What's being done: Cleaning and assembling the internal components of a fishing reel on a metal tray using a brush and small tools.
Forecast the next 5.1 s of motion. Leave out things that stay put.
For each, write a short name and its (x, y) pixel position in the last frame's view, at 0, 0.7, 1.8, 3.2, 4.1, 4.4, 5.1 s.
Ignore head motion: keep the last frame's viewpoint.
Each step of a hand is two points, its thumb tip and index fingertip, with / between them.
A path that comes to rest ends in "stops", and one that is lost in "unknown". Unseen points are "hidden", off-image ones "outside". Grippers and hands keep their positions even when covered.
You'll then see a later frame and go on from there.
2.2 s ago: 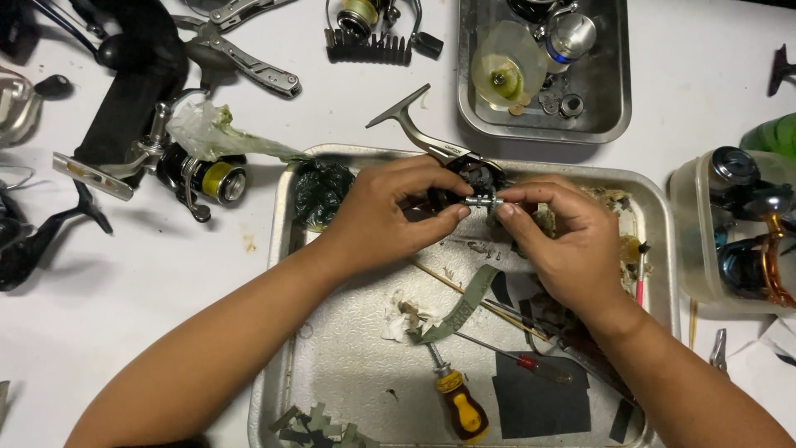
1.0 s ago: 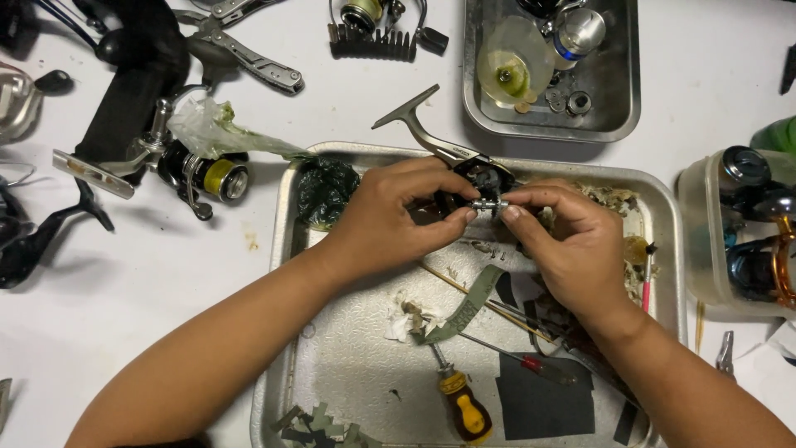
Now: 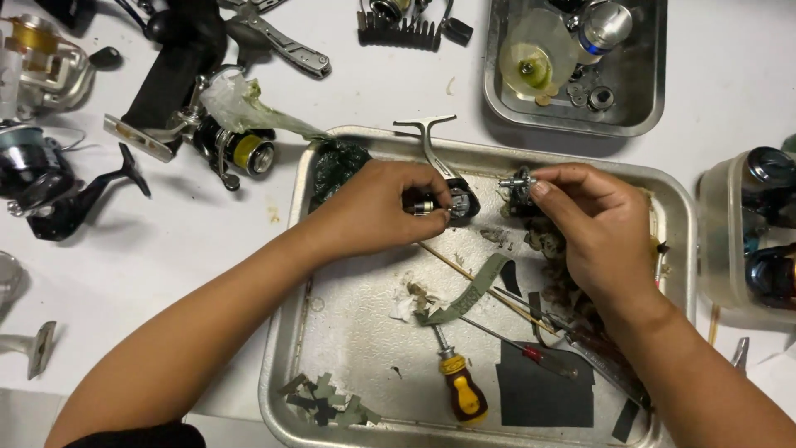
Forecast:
open fishing reel body with silver foot: (455, 199) (430, 183) stops
silver drive gear with shaft: (522, 184) (545, 188) (500, 205) (506, 203) (499, 206) (499, 207) (506, 202)
small metal ring bearing: (504, 184) hidden (473, 198) (479, 195) (477, 196) (479, 198) (472, 187)
left hand: (444, 219)/(447, 208) (470, 198)/(478, 189) (461, 209)/(467, 200) (468, 206)/(472, 201) (470, 209)/(468, 206) (470, 212)/(467, 206) (469, 202)/(466, 199)
right hand: (534, 187)/(535, 174) (562, 194)/(557, 177) (513, 209)/(517, 197) (519, 211)/(523, 199) (511, 216)/(516, 206) (510, 216)/(516, 205) (516, 211)/(524, 201)

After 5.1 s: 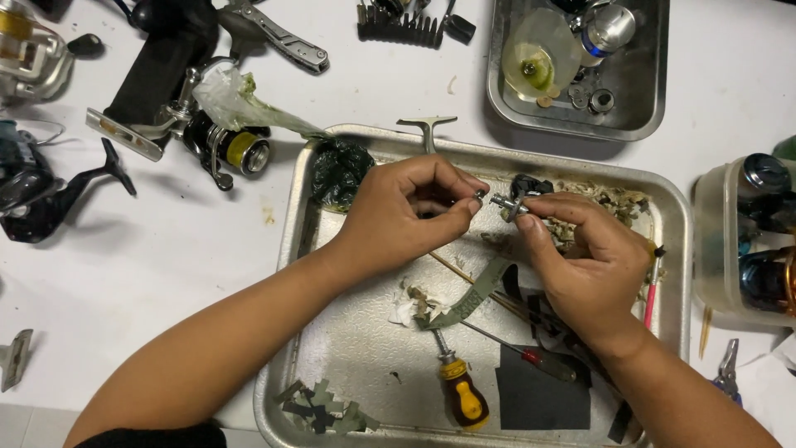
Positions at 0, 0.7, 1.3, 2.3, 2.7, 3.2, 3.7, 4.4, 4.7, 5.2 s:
silver drive gear with shaft: (512, 208) (504, 215) (502, 214) (504, 217) (500, 217) (498, 218) (500, 214) (541, 206) (555, 204) (539, 193)
small metal ring bearing: (480, 194) (482, 197) (479, 194) (481, 196) (483, 194) (485, 197) (485, 193) (455, 175) (437, 185) (425, 188)
left hand: (477, 209)/(474, 206) (477, 213)/(473, 207) (475, 209)/(469, 202) (475, 210)/(473, 205) (474, 209)/(474, 202) (476, 213)/(477, 204) (477, 209)/(474, 202) (446, 184)/(446, 182) (435, 198)/(433, 192) (424, 196)/(422, 189)
right hand: (523, 217)/(530, 207) (513, 224)/(521, 215) (507, 225)/(515, 222) (509, 222)/(517, 222) (506, 221)/(513, 221) (503, 228)/(509, 222) (509, 224)/(514, 213) (548, 215)/(547, 203) (558, 213)/(563, 196) (553, 192)/(549, 185)

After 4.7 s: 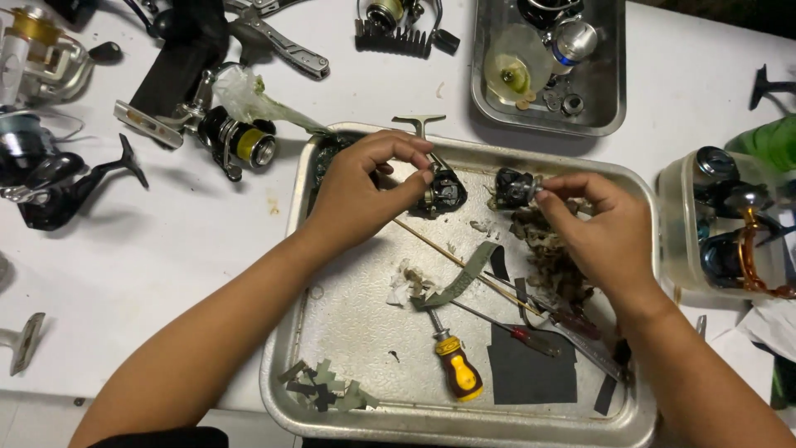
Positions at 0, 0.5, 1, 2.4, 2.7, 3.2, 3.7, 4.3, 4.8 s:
silver drive gear with shaft: (535, 189) (521, 182) hidden hidden hidden hidden hidden hidden hidden
small metal ring bearing: (430, 168) (420, 172) (448, 193) hidden hidden hidden hidden hidden hidden
left hand: (428, 180)/(427, 175) (418, 179)/(417, 173) (446, 195)/(446, 193) (439, 209)/(431, 170) (439, 215)/(433, 168) (446, 223)/(442, 172) (445, 226)/(439, 185) (447, 223)/(441, 187) (446, 218)/(435, 180)
right hand: (538, 198)/(541, 183) (533, 180)/(529, 174) (505, 196)/(511, 175) (465, 186)/(472, 174) (459, 191)/(464, 180) (455, 206)/(460, 196) (459, 202)/(468, 201) (463, 199)/(469, 193) (461, 211)/(464, 190)

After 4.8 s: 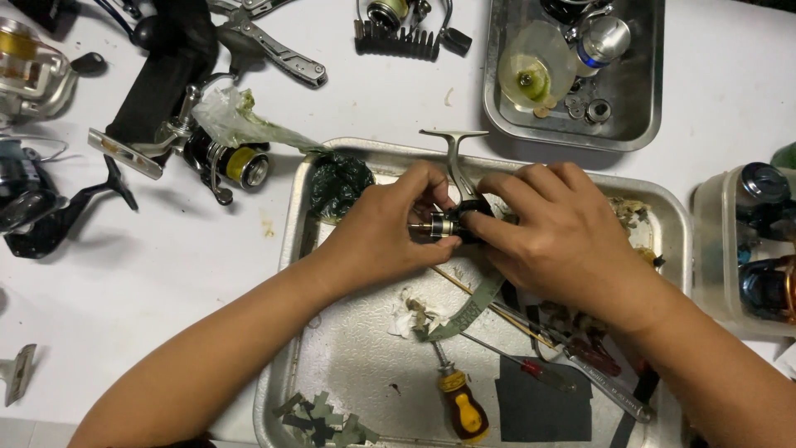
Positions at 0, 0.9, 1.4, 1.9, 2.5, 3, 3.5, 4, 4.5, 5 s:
open fishing reel body with silver foot: (468, 219) (473, 214) (477, 222) (478, 226) (477, 216) (468, 189) (482, 187) (468, 210) (461, 203) (462, 205)
left hand: (455, 248)/(443, 207) (458, 245)/(442, 206) (460, 251)/(449, 221) (463, 252)/(458, 226) (462, 245)/(448, 218) (455, 216)/(422, 181) (460, 220)/(425, 170) (456, 196)/(470, 163) (458, 193)/(465, 151) (460, 202)/(466, 163)
right hand: (471, 238)/(475, 217) (488, 223)/(490, 162) (479, 223)/(483, 180) (478, 224)/(484, 186) (491, 220)/(494, 170) (522, 203)/(521, 170) (512, 198)/(515, 153) (506, 200)/(505, 155) (482, 244)/(466, 209) (486, 244)/(468, 211)

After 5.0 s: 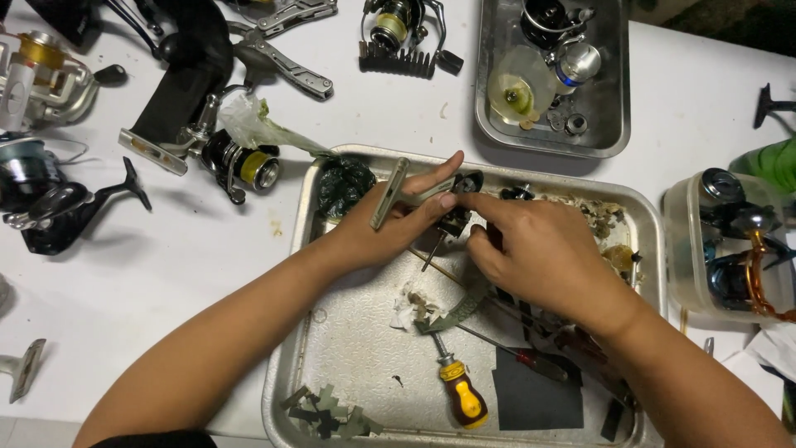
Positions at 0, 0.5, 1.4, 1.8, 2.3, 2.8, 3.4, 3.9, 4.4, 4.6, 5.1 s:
open fishing reel body with silver foot: (458, 199) (453, 186) (455, 193) (453, 194) (454, 198) (507, 225) (495, 220) stops
silver drive gear with shaft: (521, 192) (521, 192) (539, 178) (545, 174) (546, 209) (538, 221) (505, 221) (501, 222) stops
left hand: (457, 194)/(460, 164) (437, 175)/(451, 141) (439, 171)/(451, 153) (437, 174)/(452, 154) (440, 179)/(454, 155) (493, 209)/(508, 183) (494, 207)/(504, 176) (495, 213)/(502, 177) stops
right hand: (480, 236)/(462, 209) (546, 198)/(528, 183) (524, 193)/(532, 173) (539, 197)/(533, 168) (564, 209)/(546, 190) (539, 248)/(547, 215) (499, 254)/(510, 225) (506, 244)/(508, 228) (500, 242)/(501, 228) stops

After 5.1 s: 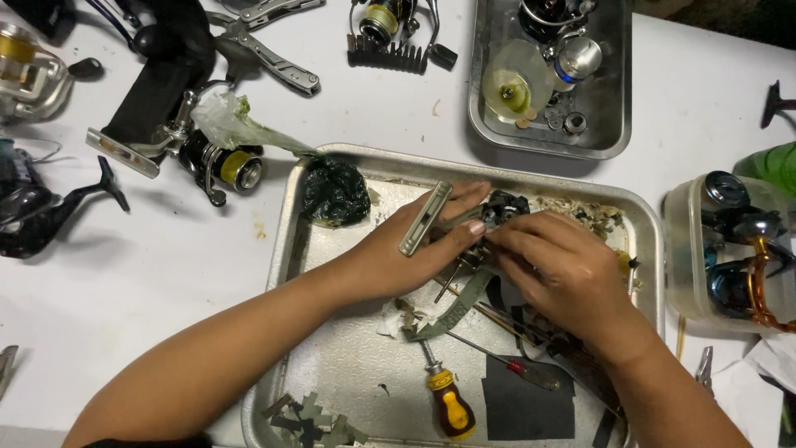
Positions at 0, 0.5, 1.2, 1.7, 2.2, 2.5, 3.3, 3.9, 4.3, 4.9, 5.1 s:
open fishing reel body with silver foot: (481, 233) (480, 233) (496, 225) (501, 227) (496, 233) (495, 239) (491, 243) stops
silver drive gear with shaft: (489, 231) (490, 232) (496, 234) (505, 234) (500, 247) (499, 251) (500, 253) stops
left hand: (481, 227)/(491, 182) (480, 230)/(492, 183) (487, 252)/(503, 172) (463, 278)/(504, 173) (468, 261)/(502, 171) (471, 259)/(505, 181) (466, 262)/(510, 200) (469, 267)/(508, 197) stops
right hand: (492, 255)/(490, 239) (494, 253)/(493, 242) (503, 249)/(506, 243) (510, 247)/(514, 241) (508, 262)/(511, 257) (506, 267)/(510, 259) (505, 271)/(509, 266) (511, 269)/(510, 264) (509, 270)/(511, 263) (508, 273)/(511, 269) (509, 276)/(511, 269)

